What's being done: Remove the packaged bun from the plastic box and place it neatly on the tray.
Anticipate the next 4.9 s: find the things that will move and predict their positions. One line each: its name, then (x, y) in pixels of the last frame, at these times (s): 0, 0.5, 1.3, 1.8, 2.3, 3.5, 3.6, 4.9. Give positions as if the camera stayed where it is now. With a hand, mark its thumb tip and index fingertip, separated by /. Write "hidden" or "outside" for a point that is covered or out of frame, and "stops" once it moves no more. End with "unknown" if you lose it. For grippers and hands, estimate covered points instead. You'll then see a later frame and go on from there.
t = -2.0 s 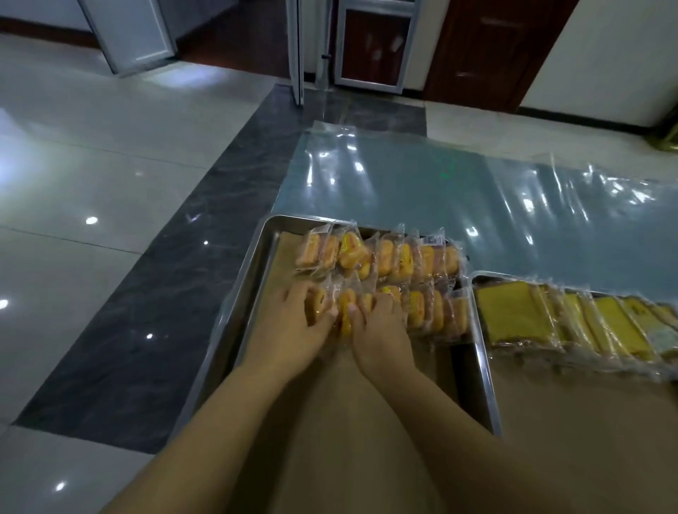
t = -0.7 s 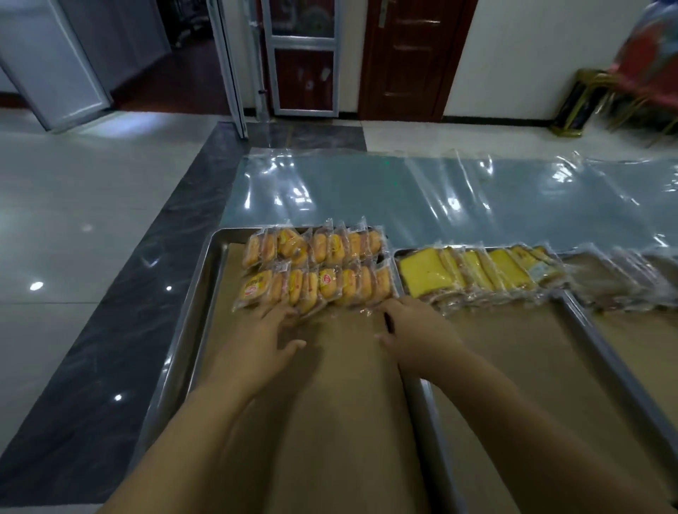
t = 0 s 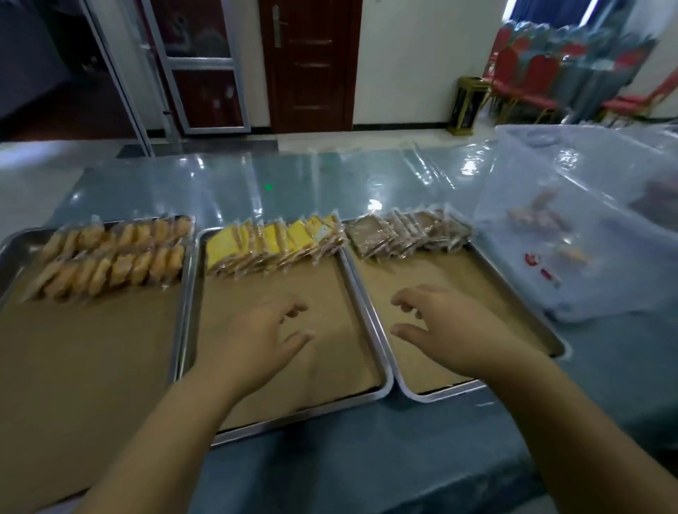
packaged yellow bun: (573, 254) (573, 254) (573, 254) (573, 254) (573, 252) (554, 218) (553, 217) (563, 191)
packaged yellow bun: hidden hidden (546, 222) (546, 222) (546, 222) (533, 222) (534, 220) (577, 163)
packaged yellow bun: (521, 216) (521, 216) (521, 216) (521, 216) (524, 212) (516, 212) (519, 210) (570, 144)
left hand: (317, 328)/(313, 302) (479, 258)/(469, 239) (638, 159)/(614, 152) (556, 182)/(546, 180) (529, 214)/(508, 210) (539, 223)/(524, 218) (534, 222)/(531, 220) (565, 156)/(579, 146)
right hand: (384, 323)/(386, 297) (553, 247)/(540, 230) (617, 196)/(603, 189) (579, 238)/(572, 236) (583, 247)/(574, 244) (553, 221)/(559, 220) (553, 221)/(559, 219) (565, 197)/(562, 184)

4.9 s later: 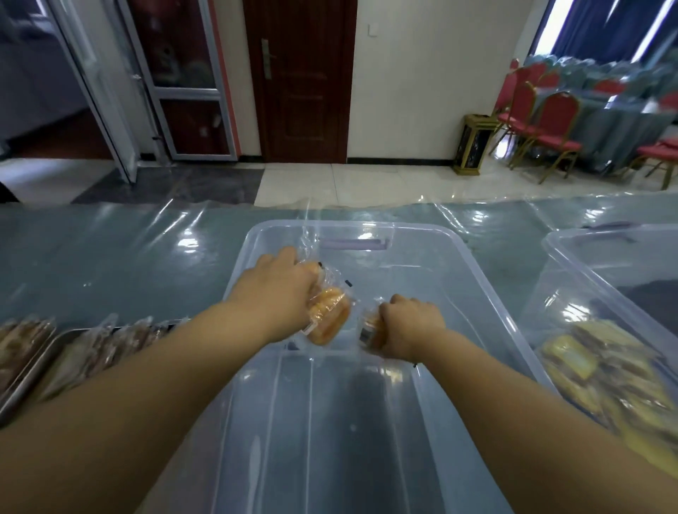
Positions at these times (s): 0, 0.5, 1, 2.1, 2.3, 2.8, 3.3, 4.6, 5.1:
packaged yellow bun: (373, 331) (292, 292) hidden outside outside outside outside outside outside
packaged yellow bun: hidden (333, 264) outside hidden hidden hidden hidden outside outside
packaged yellow bun: hidden (324, 227) outside hidden hidden hidden hidden outside outside
packaged yellow bun: (328, 314) (133, 327) outside outside outside outside outside outside outside
packaged yellow bun: (309, 282) (29, 306) outside outside outside outside outside outside outside
left hand: (308, 300)/(307, 293) (94, 357)/(42, 374) outside outside outside outside outside outside outside
right hand: (367, 345)/(383, 315) (295, 311)/(333, 245) outside outside outside outside outside outside outside

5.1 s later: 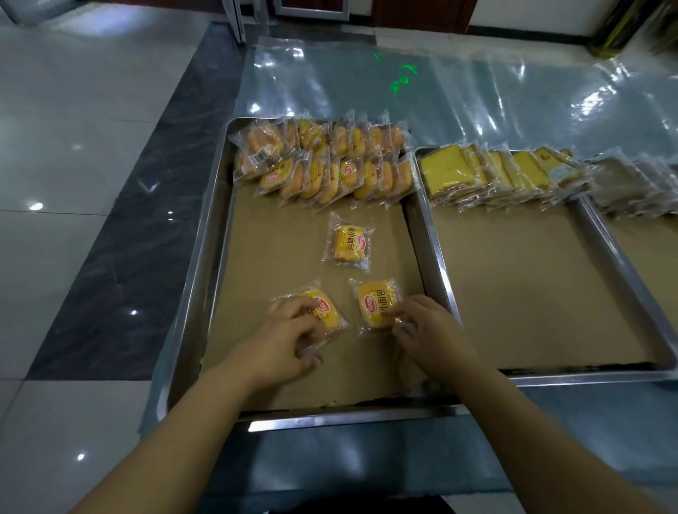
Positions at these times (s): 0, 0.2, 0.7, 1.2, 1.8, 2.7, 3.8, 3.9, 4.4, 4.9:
packaged yellow bun: (317, 312) (320, 314) (314, 319) (332, 369) (335, 363) stops
packaged yellow bun: (350, 244) (350, 244) (350, 244) (350, 244) (350, 244) (279, 300) (253, 384) stops
packaged yellow bun: (377, 303) (376, 303) (371, 328) (394, 362) (411, 372) stops
packaged yellow bun: (275, 175) (275, 175) (275, 175) (275, 175) (275, 175) (275, 175) (275, 175) (275, 175) (282, 171) (271, 192)
left hand: (318, 358)/(319, 338) (320, 341)/(322, 297) (306, 327)/(307, 304) (346, 378)/(332, 339) (346, 294)/(338, 277) (296, 305)/(279, 274) (273, 302)/(262, 283) (271, 265)/(263, 255) (289, 178)/(283, 158) (270, 198)/(280, 184)
right hand: (393, 327)/(388, 312) (391, 326)/(380, 294) (370, 336)/(367, 303) (388, 381)/(379, 348) (389, 302)/(389, 288) (353, 340)/(341, 308) (326, 295)/(321, 274) (319, 259)/(316, 244) (304, 174)/(315, 177) (317, 174)/(317, 175)

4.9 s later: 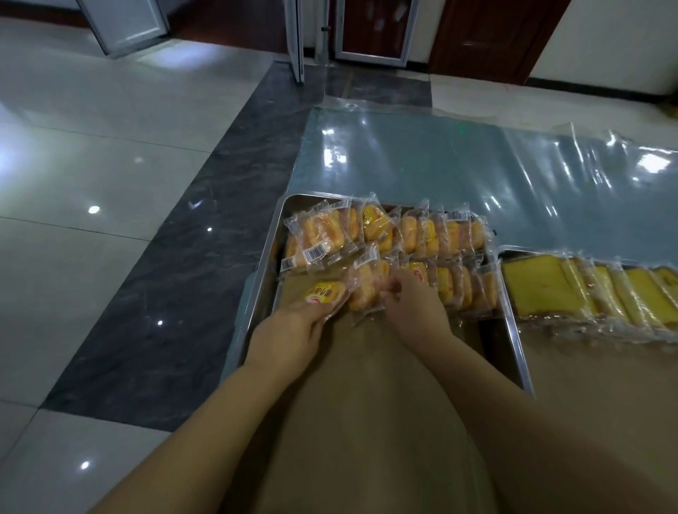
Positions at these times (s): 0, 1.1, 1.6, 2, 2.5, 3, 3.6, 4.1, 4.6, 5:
packaged yellow bun: (324, 295) (336, 384) (311, 434) (305, 450) (295, 471) (287, 483) stops
packaged yellow bun: (367, 284) (413, 418) (410, 429) (389, 434) (381, 497) (388, 498) stops
packaged yellow bun: (372, 278) (372, 278) (372, 278) (372, 278) (372, 278) (372, 278) (369, 289) (340, 327) (364, 346) (366, 352)
packaged yellow bun: (395, 290) (395, 290) (395, 290) (395, 290) (395, 290) (395, 290) (397, 293) (432, 344) (464, 423) (449, 442)
left hand: (325, 315)/(338, 296) (324, 413)/(336, 376) (322, 460)/(324, 416) (312, 480)/(313, 432) (305, 513)/(305, 460) (352, 364)/(358, 346) (363, 318)/(372, 281) (356, 360)/(348, 333) (363, 383)/(363, 355) (341, 381)/(361, 352)
right hand: (384, 289)/(384, 292) (418, 442)/(416, 400) (403, 439)/(433, 405) (384, 461)/(385, 413) outside/(349, 490) (422, 343)/(423, 329) (412, 304)/(409, 305) (465, 354)/(463, 350) (475, 428)/(480, 406) (450, 439)/(461, 409)

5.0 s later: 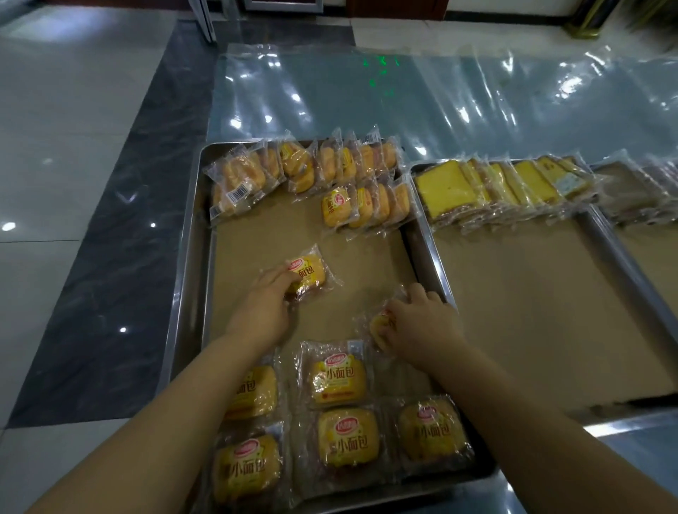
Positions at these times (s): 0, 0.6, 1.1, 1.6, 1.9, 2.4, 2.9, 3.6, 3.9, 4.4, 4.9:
packaged yellow bun: (305, 273) (331, 287) (376, 297) (396, 305) stops
packaged yellow bun: (386, 329) (400, 363) (409, 371) stops
packaged yellow bun: (338, 206) (338, 206) (338, 206) (338, 206) (336, 207) (298, 241) (254, 268) (243, 273) (239, 305) (238, 326) hidden
packaged yellow bun: (363, 206) (363, 206) (363, 206) (363, 206) (362, 204) (357, 229) (317, 273) (313, 269) (307, 299) (317, 309) (323, 312)
left hand: (285, 300)/(299, 273) (301, 310)/(322, 277) (338, 284)/(348, 271) (341, 230)/(337, 199) (343, 236)/(343, 201) (309, 258)/(302, 242) (268, 283)/(259, 252) (262, 290)/(256, 258) (262, 315)/(257, 278) (271, 324)/(265, 286) (347, 232)/(346, 216)
right hand: (381, 320)/(390, 299) (387, 325)/(401, 308) (371, 308)/(367, 290) (383, 247)/(386, 233) (364, 210)/(376, 206) (375, 224)/(370, 217) (328, 265)/(333, 237) (300, 277)/(308, 245) (287, 315)/(291, 273) (298, 316)/(304, 278) (400, 210)/(407, 199)

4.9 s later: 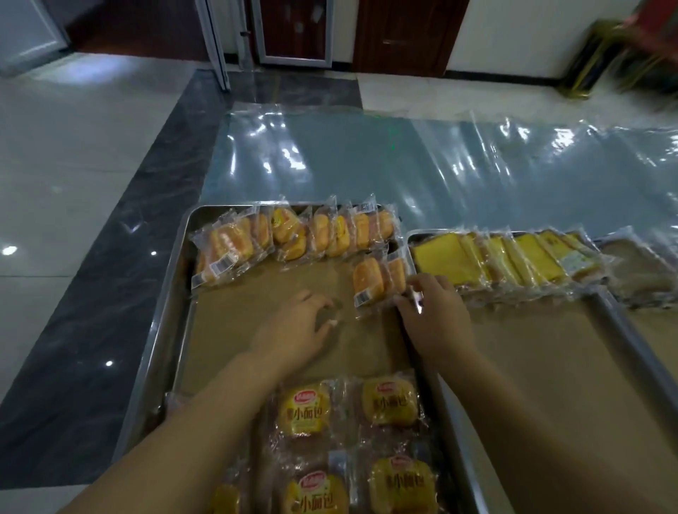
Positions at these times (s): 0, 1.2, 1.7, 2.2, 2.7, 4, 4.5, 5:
packaged yellow bun: (368, 280) (321, 303) (293, 332) (298, 334) (293, 317) (312, 336) (306, 341) (306, 341)
packaged yellow bun: (395, 276) (360, 304) (360, 309) (359, 320) (349, 308) (370, 334) (371, 355) (371, 355)
left hand: (337, 316)/(336, 296) (325, 321)/(319, 279) (263, 317)/(268, 299) (279, 328)/(272, 303) (290, 328)/(281, 304) (334, 351)/(326, 319) (272, 302)/(268, 275) (238, 259)/(242, 236)
right hand: (395, 294)/(403, 280) (379, 313)/(368, 310) (386, 337)/(371, 323) (374, 335)/(373, 325) (340, 313)/(349, 306) (358, 350)/(353, 321) (342, 298)/(341, 279) (299, 277)/(301, 267)

